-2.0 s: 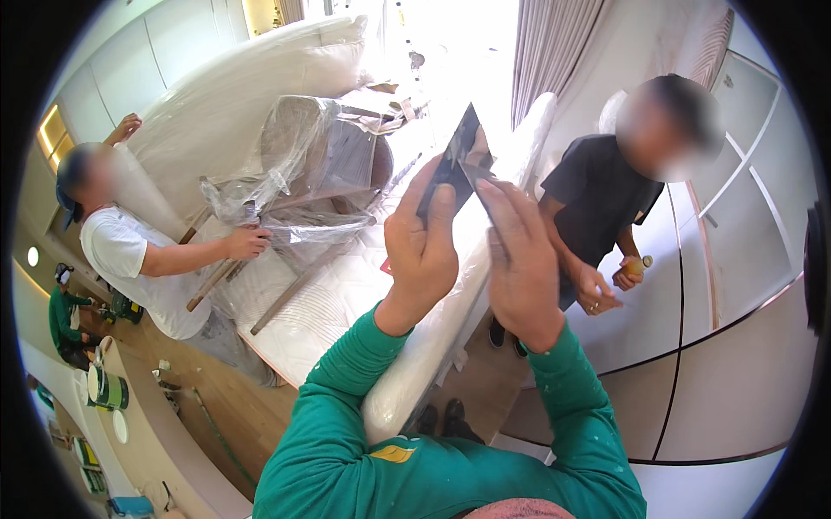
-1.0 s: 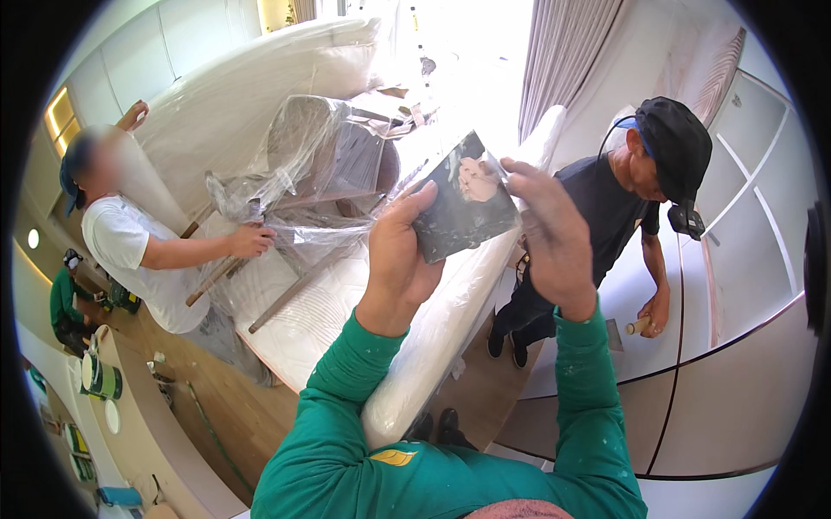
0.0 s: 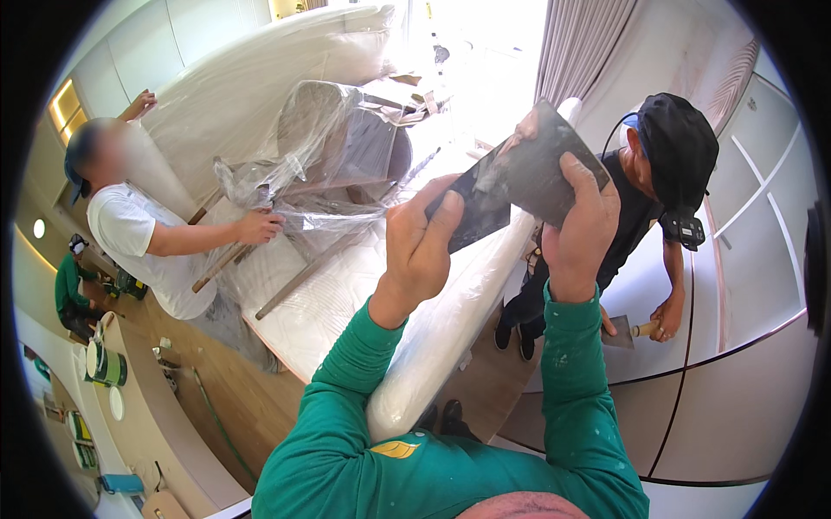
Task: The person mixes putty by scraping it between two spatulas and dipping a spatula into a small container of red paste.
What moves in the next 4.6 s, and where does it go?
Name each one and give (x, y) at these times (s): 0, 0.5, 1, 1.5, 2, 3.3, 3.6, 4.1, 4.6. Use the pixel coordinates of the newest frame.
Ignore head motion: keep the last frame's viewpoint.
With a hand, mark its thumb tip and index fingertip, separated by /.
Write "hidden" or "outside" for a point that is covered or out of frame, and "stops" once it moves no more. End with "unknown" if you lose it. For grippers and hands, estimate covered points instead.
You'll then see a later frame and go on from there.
dark metal spatula blade: (478, 201) (421, 177) (319, 156) (302, 167) (264, 184) (333, 184) (279, 191) (211, 206) (229, 198)
dark metal spatula blade: (554, 166) (465, 157) (349, 155) (335, 150) (317, 133) (360, 131) (371, 102) (313, 132) (261, 201)
left hand: (449, 195)/(452, 173) (377, 161)/(398, 145) (316, 169)/(306, 145) (290, 179)/(290, 161) (228, 200)/(234, 179) (315, 178)/(312, 164) (246, 204)/(254, 182) (206, 232)/(201, 210) (243, 224)/(223, 206)
right hand: (576, 158)/(561, 146) (485, 166)/(458, 138) (401, 177)/(349, 137) (385, 160)/(332, 137) (349, 145)/(304, 139) (368, 122)/(359, 115) (376, 117)/(369, 100) (334, 146)/(286, 126) (312, 190)/(254, 175)

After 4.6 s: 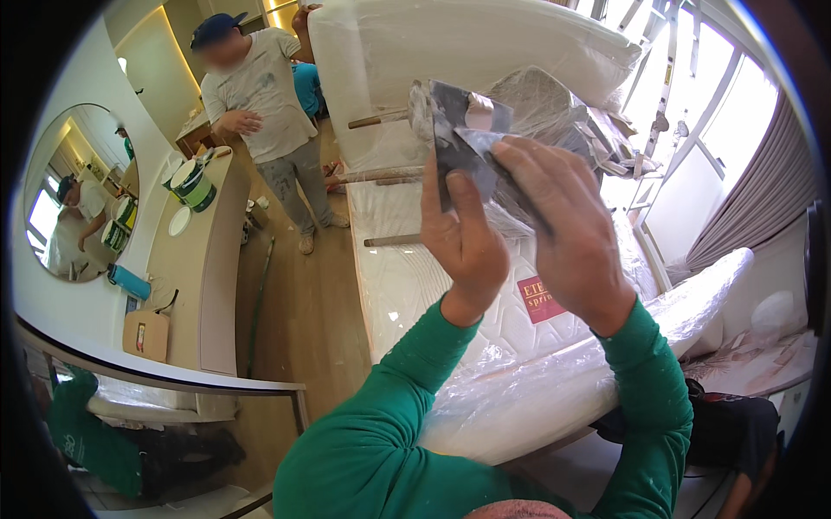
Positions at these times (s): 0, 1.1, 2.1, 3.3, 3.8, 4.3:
dark metal spatula blade: (464, 136) (512, 161) (527, 195) (453, 145) (462, 170) (502, 170)
dark metal spatula blade: (500, 169) (584, 157) (616, 150) (577, 172) (527, 230) (528, 225)
left hand: (464, 176)/(448, 139) (448, 149)/(466, 130) (498, 181)/(499, 158) (413, 152)/(432, 130) (425, 188)/(444, 152) (156, 373)/(176, 387)
right hand: (555, 197)/(519, 138) (589, 183)/(558, 141) (630, 149)/(615, 127) (600, 183)/(590, 162) (559, 216)/(539, 207) (550, 221)/(535, 219)

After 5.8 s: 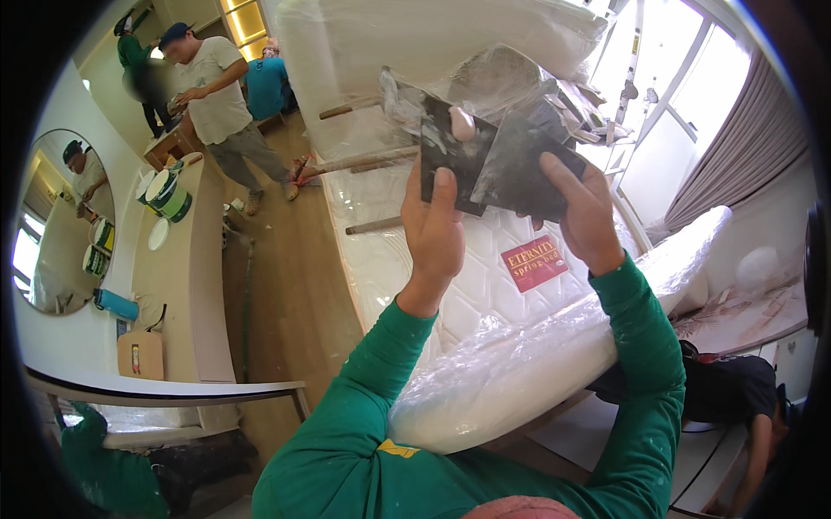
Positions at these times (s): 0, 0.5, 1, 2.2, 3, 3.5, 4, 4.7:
dark metal spatula blade: (454, 153) (457, 182) (436, 167) (433, 187) (400, 155) (343, 176) (310, 271) (329, 484)
dark metal spatula blade: (526, 162) (563, 137) (516, 150) (502, 154) (442, 173) (523, 132) (368, 284) (265, 451)
left hand: (441, 168)/(440, 138) (432, 171)/(451, 150) (415, 168)/(424, 139) (387, 175)/(416, 149) (388, 185)/(382, 148) (314, 197)/(338, 153) (295, 304)/(293, 241) (299, 508)/(307, 475)
right hand: (553, 157)/(531, 150) (583, 149)/(570, 133) (558, 177)/(523, 134) (543, 181)/(500, 145) (503, 201)/(451, 156) (552, 167)/(513, 110) (457, 302)/(390, 281) (315, 441)/(286, 415)

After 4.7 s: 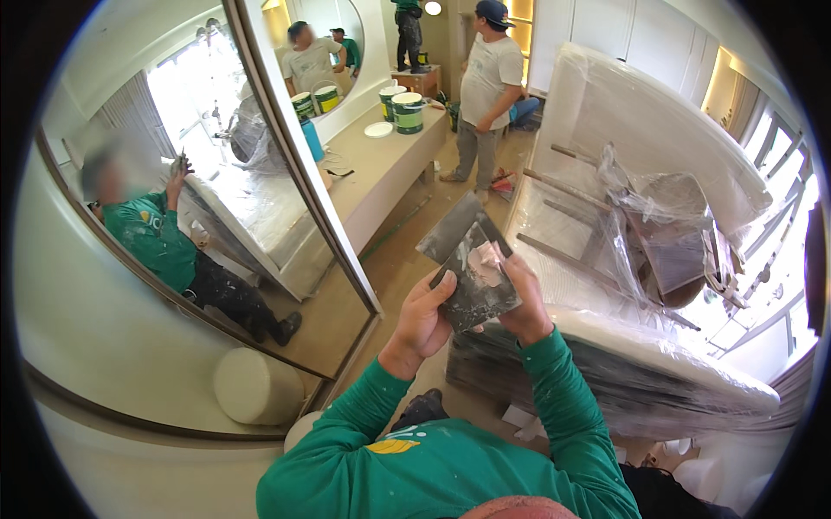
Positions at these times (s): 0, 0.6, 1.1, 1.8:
dark metal spatula blade: (478, 275) (286, 290) (270, 285) (370, 297)
dark metal spatula blade: (452, 234) (267, 259) (253, 254) (353, 254)
left hand: (441, 273)/(464, 264) (267, 288)/(282, 275) (250, 283)/(264, 270) (340, 292)/(364, 279)
right hand: (504, 240)/(486, 229) (424, 277)/(441, 237) (395, 295)/(402, 275) (439, 319)/(440, 287)

